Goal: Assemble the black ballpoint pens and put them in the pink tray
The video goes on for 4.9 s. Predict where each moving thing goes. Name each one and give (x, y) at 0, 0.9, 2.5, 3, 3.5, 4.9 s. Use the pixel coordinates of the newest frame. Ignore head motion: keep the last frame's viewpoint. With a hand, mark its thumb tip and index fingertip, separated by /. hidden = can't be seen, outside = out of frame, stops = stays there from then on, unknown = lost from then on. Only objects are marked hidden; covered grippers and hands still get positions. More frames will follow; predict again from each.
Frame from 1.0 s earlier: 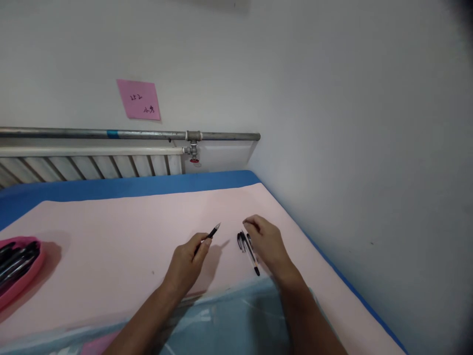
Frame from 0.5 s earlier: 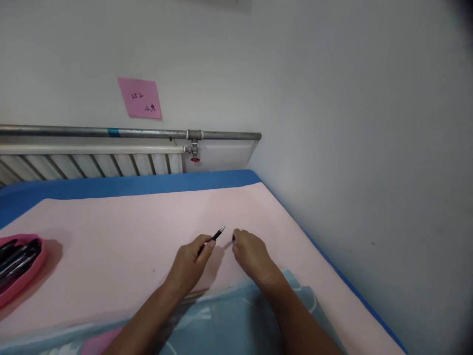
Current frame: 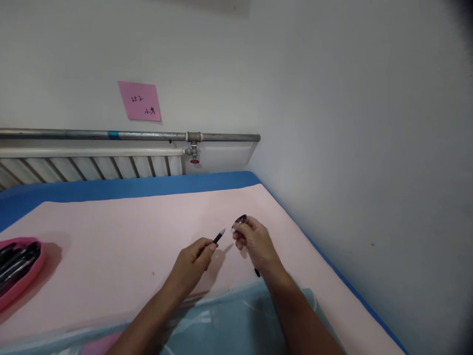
black ballpoint pen: (212, 244) (211, 248) hidden outside hidden hidden
black and clear pen cap: (239, 222) (222, 236) hidden outside hidden hidden
pen barrel with black grip: (256, 270) (256, 270) (256, 270) (256, 270) (256, 270) (221, 240)
right hand: (234, 225)/(235, 228) (220, 237)/(222, 242) unknown

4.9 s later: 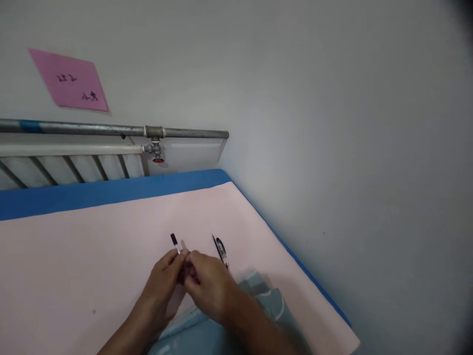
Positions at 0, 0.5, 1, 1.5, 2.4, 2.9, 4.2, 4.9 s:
pen barrel with black grip: (180, 253) (182, 257) (184, 258) (180, 254) (185, 257) (185, 262) (184, 259) (185, 265)
thin black ink refill: (219, 250) (215, 246) (213, 242) (212, 252) (219, 225) (219, 229) hidden hidden
small silver pen tip cone: hidden hidden hidden hidden (225, 277) (225, 277) hidden (209, 244)
left hand: (191, 250)/(191, 258) (191, 247)/(189, 256) (191, 248)/(189, 260) (190, 245)/(194, 252) (193, 251)/(198, 244) (193, 253)/(198, 250) (193, 253)/(198, 252) (197, 261)/(202, 261)
right hand: (189, 273)/(183, 270) (215, 237)/(215, 234) (214, 240)/(214, 240) (207, 228)/(205, 225) (236, 212)/(238, 207) (233, 213)/(234, 206) (221, 261)/(217, 265) (217, 246)/(208, 238)

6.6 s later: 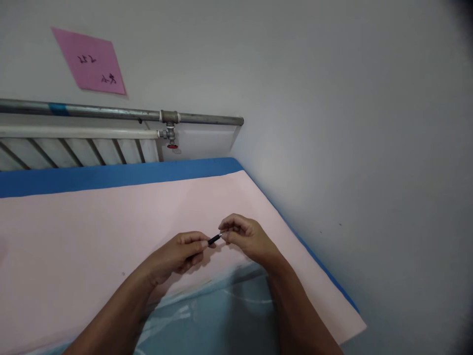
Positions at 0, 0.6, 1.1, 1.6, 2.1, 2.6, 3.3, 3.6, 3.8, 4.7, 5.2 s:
pen barrel with black grip: (205, 246) (202, 237) (204, 237) (205, 236) (205, 236) (205, 235) (205, 235) (203, 232) (202, 230) (206, 246) (195, 254)
small silver pen tip cone: (222, 234) (218, 219) (218, 219) (219, 218) (219, 219) (219, 218) (218, 217) (217, 220) (216, 216) (221, 231) hidden
black and clear pen cap: (233, 232) (233, 232) (233, 232) (233, 232) (233, 232) (233, 232) (233, 232) (233, 232) (233, 232) (233, 216) (207, 242)
left hand: (208, 240)/(213, 247) (206, 231)/(208, 239) (208, 230)/(212, 235) (209, 229)/(212, 236) (211, 230)/(214, 233) (210, 229)/(215, 233) (209, 229)/(214, 232) (209, 231)/(213, 232) (206, 228)/(210, 230) (211, 244)/(211, 245) (201, 253)/(201, 251)
right hand: (224, 234)/(220, 229) (217, 224)/(211, 218) (219, 219)/(216, 222) (218, 218)/(213, 217) (218, 219)/(215, 222) (219, 218)/(214, 217) (219, 220)/(214, 219) (219, 219)/(214, 220) (234, 214)/(232, 219) (230, 213)/(230, 206) (208, 236)/(205, 239)

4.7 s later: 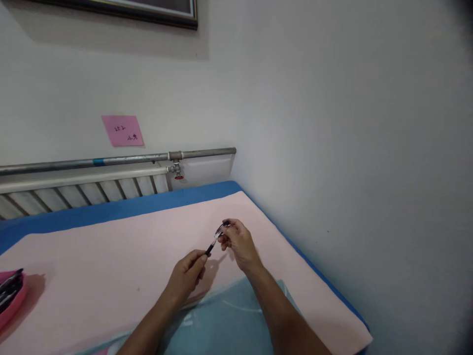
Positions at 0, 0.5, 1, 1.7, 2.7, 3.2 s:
pen barrel with black grip: (205, 257) (195, 264) (190, 267) (152, 276) hidden hidden
black and clear pen cap: (222, 228) (203, 250) (198, 256) (157, 264) hidden hidden
left hand: (207, 254)/(210, 257) (200, 262)/(202, 263) (196, 266)/(201, 265) (152, 280)/(160, 270) outside outside
right hand: (222, 227)/(223, 222) (205, 247)/(203, 250) (203, 249)/(204, 256) unknown

